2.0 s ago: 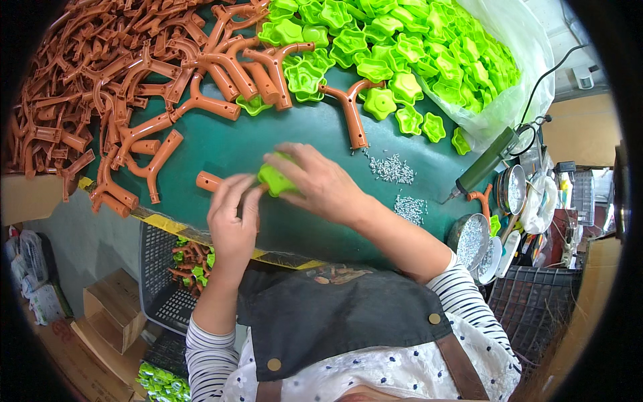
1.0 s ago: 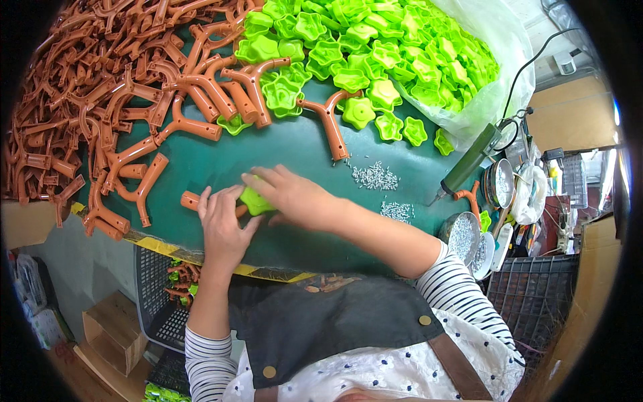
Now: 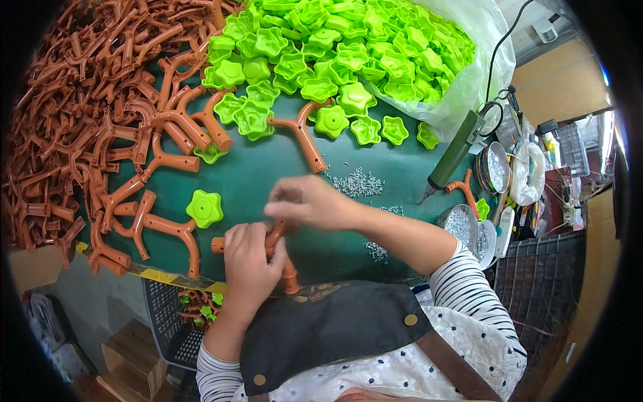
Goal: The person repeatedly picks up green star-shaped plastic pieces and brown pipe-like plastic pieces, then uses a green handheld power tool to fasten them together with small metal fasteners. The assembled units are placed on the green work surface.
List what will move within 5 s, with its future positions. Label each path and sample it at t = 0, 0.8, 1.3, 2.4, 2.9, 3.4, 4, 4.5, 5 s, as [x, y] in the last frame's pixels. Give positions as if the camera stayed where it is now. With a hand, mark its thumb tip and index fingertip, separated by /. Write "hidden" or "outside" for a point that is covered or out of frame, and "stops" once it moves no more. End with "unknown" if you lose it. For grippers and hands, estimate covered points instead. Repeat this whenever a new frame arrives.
brown Y-shaped plastic branch: [263, 244] [255, 248] [255, 249] [242, 256] [246, 256] [244, 260] [223, 291] [217, 285] [217, 285]
green plastic star half, hollow: [253, 119] [283, 224] [281, 230] [289, 251] hidden hidden hidden hidden hidden
green plastic star cap: hidden [257, 126] [257, 126] [283, 238] [284, 242] [282, 242] [244, 270] [261, 264] [261, 264]
brown Y-shaped plastic branch: [301, 132] [301, 132] [301, 132] [301, 132] [301, 132] [301, 132] [301, 132] [282, 141] [285, 193]
left hand: [282, 241]/[271, 230] [272, 246]/[265, 239] [273, 244]/[261, 227] [279, 246]/[271, 222] [265, 250]/[259, 223] [270, 249]/[267, 228] [207, 224]/[197, 200] [276, 188]/[259, 163] [291, 192]/[276, 190]
right hand: [266, 203]/[274, 197] [291, 228]/[288, 216] [290, 232]/[281, 220] [297, 254]/[269, 221] [298, 253]/[275, 225] [294, 240]/[274, 227] [252, 268]/[236, 238] [260, 122]/[262, 106] [254, 98]/[257, 89]

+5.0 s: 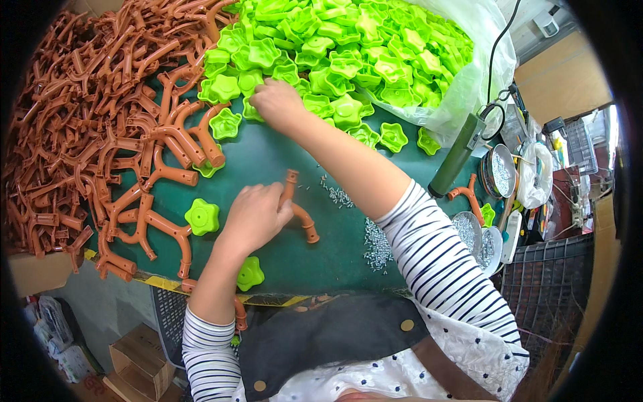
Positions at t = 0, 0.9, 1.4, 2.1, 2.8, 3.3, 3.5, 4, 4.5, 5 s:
brown Y-shaped plastic branch: [281, 204] [273, 201] [271, 196] [271, 201] [267, 200] [266, 200] [266, 200] [292, 231] stops
green plastic star half, hollow: [255, 108] [298, 173] [301, 178] [308, 195] [308, 195] hidden hidden hidden hidden hidden
green plastic star cap: [322, 133] [322, 133] [322, 133] [318, 136] [311, 181] [304, 197] [303, 193] [326, 222] [331, 219] [331, 219]
brown Y-shaped plastic branch: [179, 135] [179, 135] [179, 135] [179, 135] [179, 135] [179, 135] [179, 135] [177, 137] [179, 135] [197, 116]
green plastic star half, hollow: hidden hidden hidden hidden [301, 142] [301, 142] [301, 142] [301, 142] [281, 135] [266, 130]
left hand: [288, 202]/[274, 201] [290, 205]/[283, 192] [288, 199]/[280, 178] [294, 200]/[287, 171] [298, 187]/[294, 168] [281, 203]/[279, 177] [287, 204]/[284, 182] [217, 145]/[197, 143] [218, 135]/[187, 121] [203, 121]/[199, 116]
right hand: [251, 109]/[255, 101] [301, 185]/[312, 188] [308, 189]/[313, 185] [316, 154]/[326, 125] [322, 188]/[306, 155] [304, 217]/[292, 177] [307, 212]/[293, 178] [323, 238]/[313, 197] [262, 158]/[260, 142] [265, 132]/[271, 128]

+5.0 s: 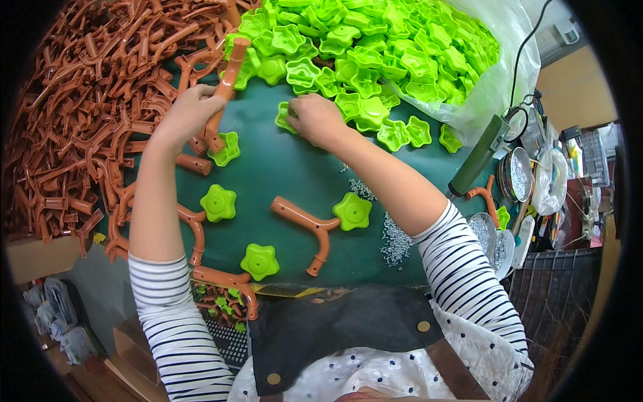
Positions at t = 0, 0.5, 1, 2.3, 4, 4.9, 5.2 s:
brown Y-shaped plastic branch: [218, 98] [259, 201] [264, 210] [277, 162] [283, 151] stops
green plastic star half, hollow: [288, 117] [305, 135] [290, 154] [298, 133] hidden hidden hidden
green plastic star cap: hidden hidden hidden hidden [316, 125] [306, 134] [305, 133]
left hand: [224, 104]/[219, 99] [253, 154]/[265, 147] [244, 206]/[261, 193] [295, 152]/[283, 146] [297, 121]/[299, 114] [294, 143]/[289, 118] [295, 143]/[288, 118]
right hand: [287, 118]/[293, 114] [302, 135]/[311, 130] [288, 151]/[294, 145] [312, 136]/[298, 129] [314, 144]/[297, 97] [315, 146]/[294, 124] [317, 146]/[294, 124]

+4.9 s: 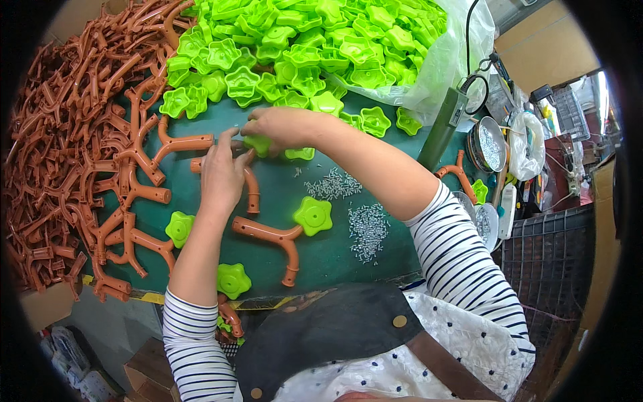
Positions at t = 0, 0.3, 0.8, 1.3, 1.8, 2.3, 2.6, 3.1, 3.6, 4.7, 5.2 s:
green electric screwdriver: [441, 130] [441, 130] [441, 130] [441, 130] [441, 130] [428, 119] [444, 135] [442, 190] [447, 224] [393, 272] [397, 193]
brown Y-shaped plastic branch: [277, 236] [277, 236] [277, 236] [277, 236] [277, 236] [277, 236] [280, 235] [288, 244] [289, 245] [283, 247] [292, 248]
green plastic star cap: [312, 215] [312, 215] [312, 215] [312, 215] [312, 215] [312, 215] [314, 217] [326, 232] [328, 234] hidden [335, 239]
left hand: [247, 155]/[238, 132] [248, 155]/[238, 132] [248, 158]/[236, 135] outside outside outside [297, 250]/[294, 243] [324, 252]/[316, 232] [330, 245]/[319, 224] [322, 247]/[314, 228] [332, 256]/[320, 230]
right hand: [270, 154]/[246, 136] [272, 154]/[245, 136] [270, 157]/[247, 138] [272, 187]/[246, 138] [432, 165]/[468, 142] [426, 131]/[429, 116] [433, 150]/[443, 125] [422, 213]/[404, 144] [480, 254]/[409, 175] [366, 322]/[320, 254] [380, 229]/[342, 159]

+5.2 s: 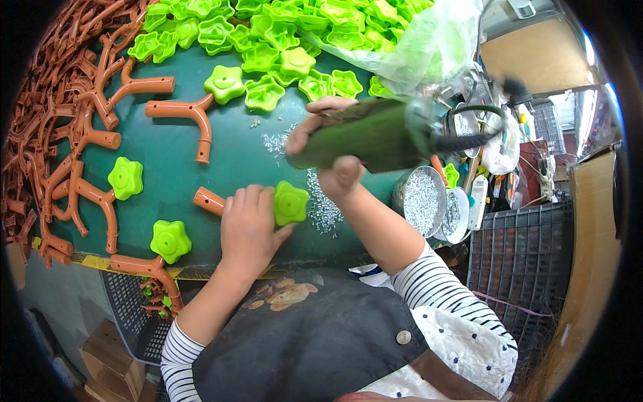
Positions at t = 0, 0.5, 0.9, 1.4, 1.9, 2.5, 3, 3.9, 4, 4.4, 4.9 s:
green electric screwdriver: [367, 136] [382, 184] [340, 179] [293, 193] [247, 216] [288, 157] [190, 210] [117, 239] [107, 244] [127, 241] [116, 254]
brown Y-shaped plastic branch: [147, 267] [147, 267] [147, 267] [147, 267] [147, 267] [147, 267] [147, 267] [158, 259] [170, 256] [172, 273] [175, 277]
green plastic star cap: [171, 241] [171, 241] [171, 241] [171, 241] [171, 241] [171, 241] [171, 241] [187, 237] [194, 241] [196, 236] [198, 229]
brown Y-shaped plastic branch: [241, 211] [245, 224] [245, 224] [244, 216] [244, 215] [244, 215] [235, 215] stops
green plastic star cap: [289, 203] [282, 219] [282, 219] hidden hidden [280, 207] stops
left hand: [286, 225]/[273, 191] [249, 208]/[247, 197] [224, 212]/[218, 205] [211, 210]/[209, 195] [212, 209]/[216, 166] [212, 212]/[219, 191] [177, 235]/[167, 229] [147, 270]/[130, 252] [154, 268]/[136, 250] [148, 267]/[137, 252] [143, 268]/[133, 255]
right hand: [345, 169]/[305, 102] [416, 249]/[291, 133] [372, 260]/[231, 131] [239, 280]/[195, 177] [218, 268]/[172, 205] [262, 212]/[230, 139] [166, 322]/[117, 179] [103, 335]/[78, 216] [97, 338]/[73, 235] [140, 324]/[84, 255] [125, 323]/[93, 280]

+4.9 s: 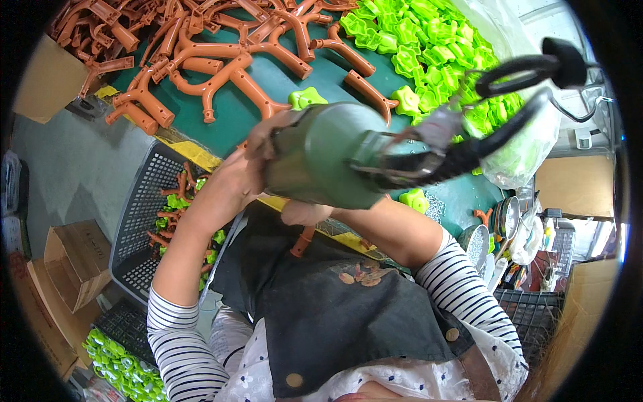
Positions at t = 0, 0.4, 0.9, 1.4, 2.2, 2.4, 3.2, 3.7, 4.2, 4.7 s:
green electric screwdriver: [321, 156] [290, 170] [485, 164] [499, 222] [489, 204] [481, 196] [403, 215] [470, 171] [417, 175] [441, 169]
brown Y-shaped plastic branch: [298, 216] [302, 218] [300, 200] [296, 211] [298, 207] [298, 207] [300, 211] [305, 210] [375, 239] [331, 224]
green plastic star cap: [346, 188] [355, 183] [341, 185] [332, 191] [346, 187] [346, 187] [343, 189] [342, 190] [382, 198] [354, 163]
left hand: [259, 191]/[265, 173] [258, 196]/[270, 168] [322, 207]/[329, 165] [324, 208]/[330, 166] [358, 219]/[365, 206] [343, 210]/[347, 201] [335, 209]/[327, 188] [340, 207]/[328, 180] [378, 232]/[374, 161] [352, 185]/[351, 134]
right hand: [264, 226]/[252, 160] [262, 221]/[239, 159] [506, 191]/[443, 118] [503, 241]/[469, 193] [509, 232]/[461, 163] [494, 226]/[430, 151] [362, 245]/[353, 174] [488, 181]/[438, 129] [378, 238]/[390, 155] [407, 201]/[414, 150]

